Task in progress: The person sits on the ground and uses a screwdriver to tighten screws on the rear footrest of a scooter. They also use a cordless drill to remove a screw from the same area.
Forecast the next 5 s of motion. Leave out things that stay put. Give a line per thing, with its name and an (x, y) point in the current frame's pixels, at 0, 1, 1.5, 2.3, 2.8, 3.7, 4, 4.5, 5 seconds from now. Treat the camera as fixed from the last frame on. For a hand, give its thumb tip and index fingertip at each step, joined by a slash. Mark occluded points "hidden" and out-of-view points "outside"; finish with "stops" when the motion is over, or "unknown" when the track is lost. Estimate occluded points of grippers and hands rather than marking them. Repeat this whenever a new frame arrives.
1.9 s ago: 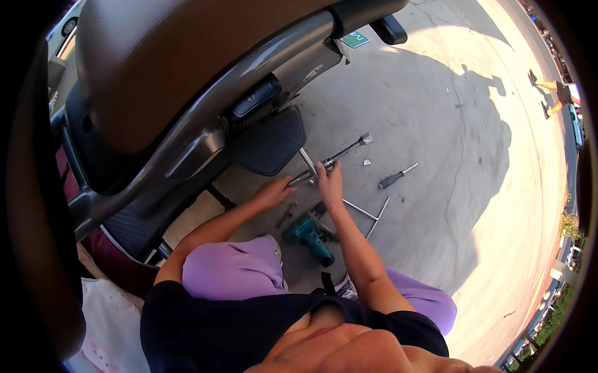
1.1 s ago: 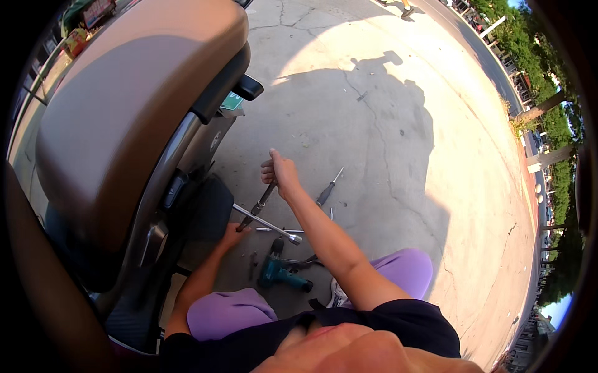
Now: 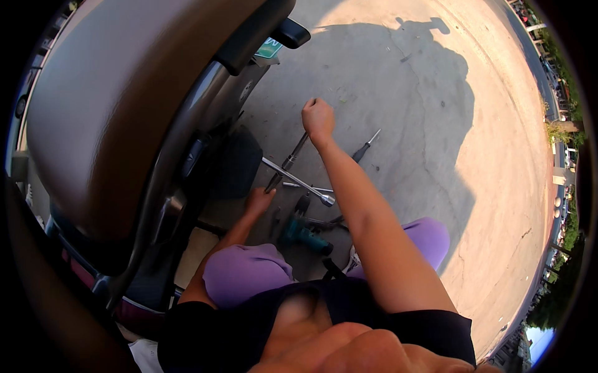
cross-shaped lug wrench: (282, 172) (402, 145) hidden hidden hidden hidden hidden hidden hidden
black ribbed scooter footrest: (235, 165) (235, 165) (235, 165) (247, 150) (241, 174) (241, 180) (240, 179) (244, 174) (248, 171)
left hand: (274, 192)/(267, 200) (331, 246)/(336, 219) (474, 305)/(474, 295) (266, 180)/(259, 165) (229, 169)/(221, 169) (224, 170)/(221, 174) (225, 170)/(221, 174) (228, 167)/(224, 170) (230, 163)/(226, 167)
right hand: (311, 99)/(312, 107) (390, 161)/(388, 169) (407, 179)/(404, 179) (260, 160)/(257, 156) (236, 125)/(233, 133) (226, 137)/(222, 140) (221, 139)/(214, 143) (224, 137)/(217, 142) (223, 159)/(214, 156)

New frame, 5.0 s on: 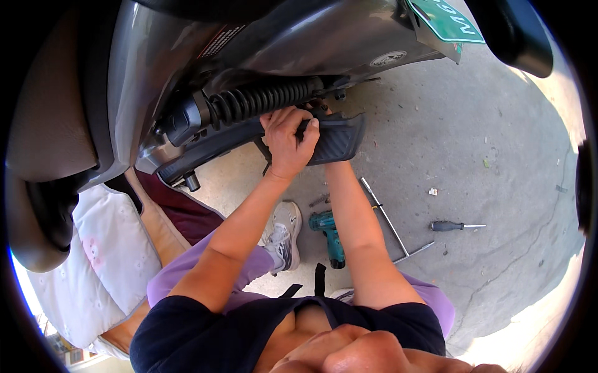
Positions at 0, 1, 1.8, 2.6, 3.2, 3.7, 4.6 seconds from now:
black ribbed scooter footrest: (334, 140) (333, 148) (329, 130) (323, 130) stops
left hand: (315, 120)/(309, 120) (310, 128)/(307, 128) (304, 116)/(302, 112) (319, 139)/(323, 127) (310, 140)/(307, 134) (301, 131)/(297, 125) (296, 118)/(300, 110)
right hand: (321, 106)/(316, 94) (317, 115)/(310, 105) (343, 92)/(338, 87) (348, 116)/(345, 112) unknown

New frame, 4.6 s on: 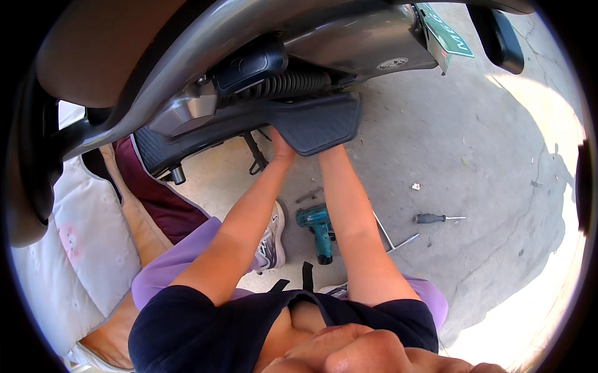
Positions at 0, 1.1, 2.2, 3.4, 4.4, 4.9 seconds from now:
small dark metal spring: (308, 195) (308, 195) (308, 195) (308, 195) (370, 111) (368, 110)
left hand: (283, 117)/(287, 109) (278, 109)/(281, 104) (302, 113)/(299, 100) (314, 88)/(330, 84) (318, 92)/(319, 86) (312, 86)/(321, 88)

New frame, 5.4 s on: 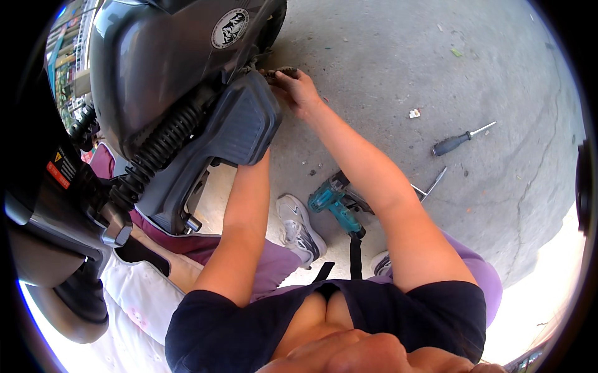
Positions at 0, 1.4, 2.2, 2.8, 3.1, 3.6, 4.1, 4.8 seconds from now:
teal cordless drill: (332, 200) (332, 200) (416, 76) (422, 75) stops
left hand: (247, 79)/(252, 74) (251, 71)/(264, 67) (254, 73)/(271, 67) (256, 76)/(275, 70) (260, 73)/(265, 75) (263, 74)/(268, 74) (264, 74)/(266, 66) (255, 70)/(264, 64)
right hand: (279, 72)/(275, 71) (339, 182)/(331, 178) (447, 83)/(449, 65) (313, 203)/(313, 200) (309, 196)/(305, 193) (278, 59)/(275, 55) (275, 58)/(276, 54) (277, 55)/(269, 45)

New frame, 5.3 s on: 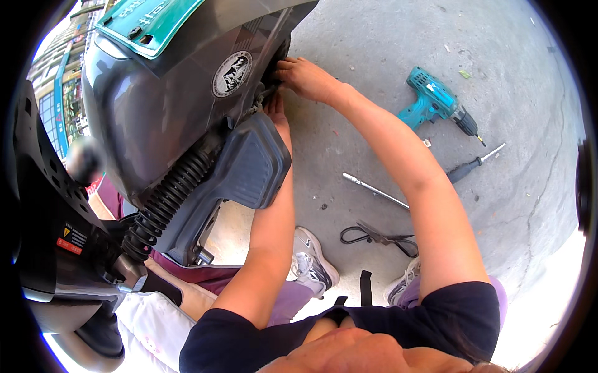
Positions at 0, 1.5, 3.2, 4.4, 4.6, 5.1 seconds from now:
left hand: (251, 105)/(258, 95) (253, 101)/(254, 92) (263, 87)/(269, 83) (266, 90)/(274, 85) (269, 92)/(277, 85) (270, 97)/(278, 87)
right hand: (283, 85)/(273, 76) (285, 83)/(274, 74) (284, 74)/(283, 83) (290, 76)/(283, 71) (290, 75)/(280, 72) (285, 76)/(280, 74)

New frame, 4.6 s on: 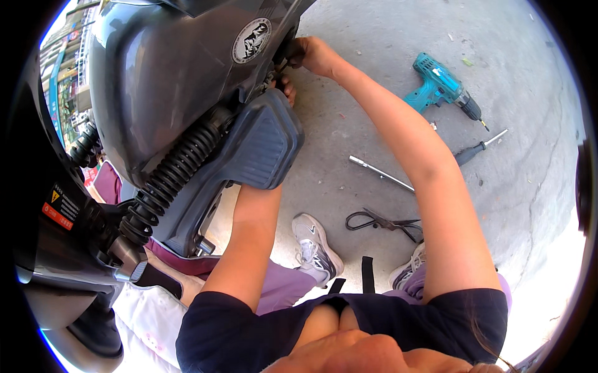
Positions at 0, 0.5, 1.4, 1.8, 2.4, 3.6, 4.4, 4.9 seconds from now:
right hand: (294, 60)/(284, 56) (289, 61)/(284, 59) (277, 53)/(290, 69) (275, 52)/(290, 69) (277, 52)/(288, 70) (282, 52)/(288, 71) (312, 56)/(295, 62) (308, 59)/(291, 63)

